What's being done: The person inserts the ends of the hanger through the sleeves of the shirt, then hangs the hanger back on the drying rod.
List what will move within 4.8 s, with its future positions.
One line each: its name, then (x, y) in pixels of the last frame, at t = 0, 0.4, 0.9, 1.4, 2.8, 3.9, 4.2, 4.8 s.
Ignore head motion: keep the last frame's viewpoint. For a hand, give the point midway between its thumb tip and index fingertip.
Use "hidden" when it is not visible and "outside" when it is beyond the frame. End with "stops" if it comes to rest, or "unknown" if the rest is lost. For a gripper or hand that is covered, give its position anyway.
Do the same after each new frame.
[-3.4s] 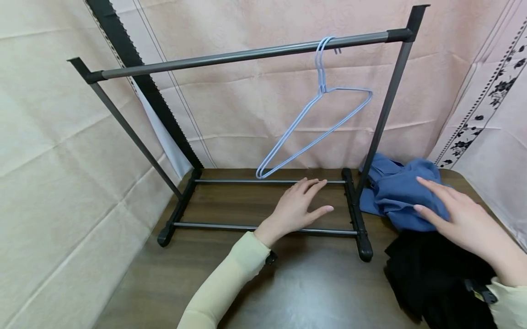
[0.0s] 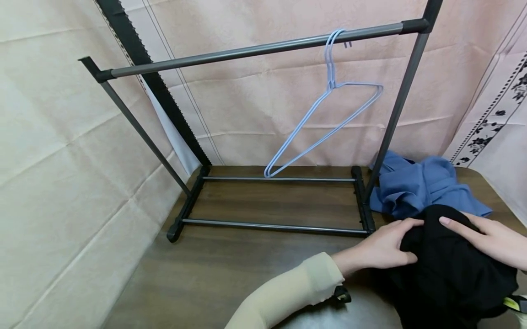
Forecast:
black shirt: (445, 267) (412, 241) (356, 219) (333, 233) (349, 250) (351, 244) (352, 246) (347, 248)
left hand: (419, 239) (390, 210) (338, 185) (312, 200) (327, 243) (311, 227) (326, 242) (326, 245)
right hand: (449, 215) (416, 187) (369, 177) (340, 201) (347, 225) (382, 207) (369, 227) (362, 228)

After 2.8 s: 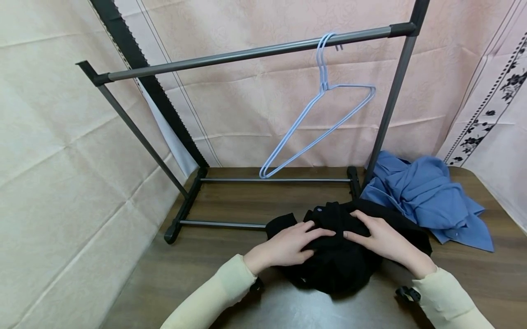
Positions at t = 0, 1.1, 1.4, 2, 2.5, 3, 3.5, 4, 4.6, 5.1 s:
black shirt: (339, 247) (338, 241) (340, 244) (337, 247) (334, 245) (338, 225) (348, 216) (348, 233) (332, 242) (320, 243)
left hand: (322, 242) (306, 226) (321, 241) (321, 244) (299, 213) (291, 187) (285, 163) (295, 192) (267, 191) (258, 196)
right hand: (342, 225) (375, 206) (364, 226) (356, 227) (360, 220) (378, 181) (407, 135) (383, 151) (345, 187) (344, 204)

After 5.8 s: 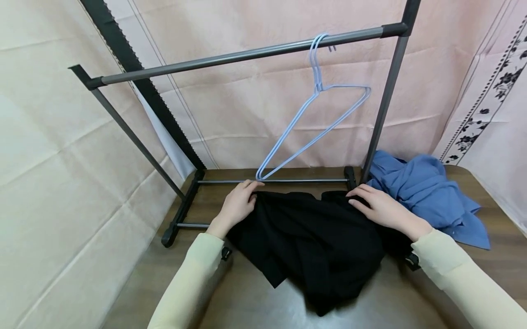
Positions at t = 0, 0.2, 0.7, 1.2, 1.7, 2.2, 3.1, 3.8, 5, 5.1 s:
black shirt: (317, 242) (317, 244) (322, 243) (323, 242) (324, 241) (326, 238) (336, 209) (327, 234) (332, 246) (332, 246)
left hand: (259, 190) (271, 198) (301, 240) (305, 261) (299, 249) (283, 217) (275, 180) (272, 206) (296, 241) (296, 244)
right hand: (347, 199) (352, 203) (357, 240) (357, 250) (363, 238) (370, 210) (390, 169) (350, 205) (368, 234) (370, 242)

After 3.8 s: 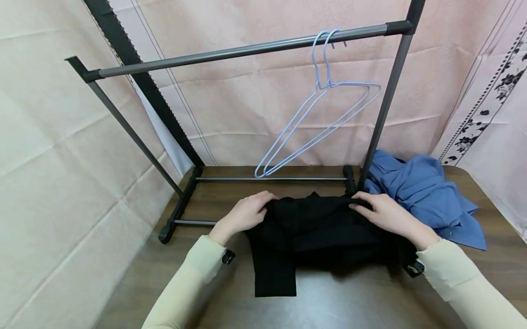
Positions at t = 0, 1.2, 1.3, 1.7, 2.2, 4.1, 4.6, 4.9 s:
black shirt: (325, 233) (331, 245) (331, 245) (332, 246) (333, 245) (345, 206) (334, 243) (333, 248)
left hand: (271, 204) (295, 239) (295, 243) (298, 248) (295, 243) (234, 160) (253, 203) (261, 202)
right hand: (349, 204) (367, 234) (369, 242) (360, 251) (365, 241) (454, 113) (375, 184) (365, 195)

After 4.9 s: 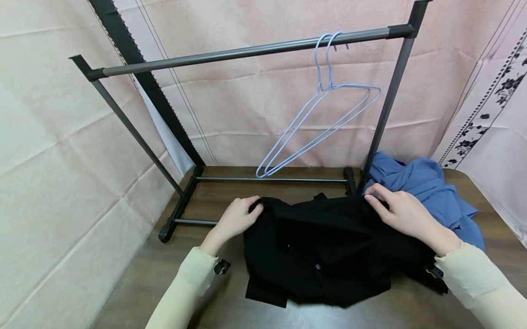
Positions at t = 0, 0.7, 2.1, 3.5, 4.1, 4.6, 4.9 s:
black shirt: (333, 249) (331, 249) (329, 253) (336, 230) (333, 230) (329, 239) (327, 239)
left hand: (261, 202) (266, 210) (288, 212) (276, 180) (277, 182) (284, 189) (289, 191)
right hand: (365, 197) (361, 211) (343, 226) (367, 179) (359, 178) (347, 187) (342, 192)

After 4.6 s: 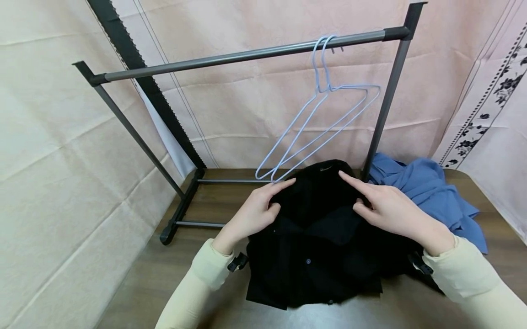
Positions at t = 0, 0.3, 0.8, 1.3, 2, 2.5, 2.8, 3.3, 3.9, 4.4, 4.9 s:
right hand: (345, 187) (341, 193) (341, 194) (346, 195) (351, 187) (354, 141) (346, 118) (318, 104) (318, 95) (319, 94) (321, 90)

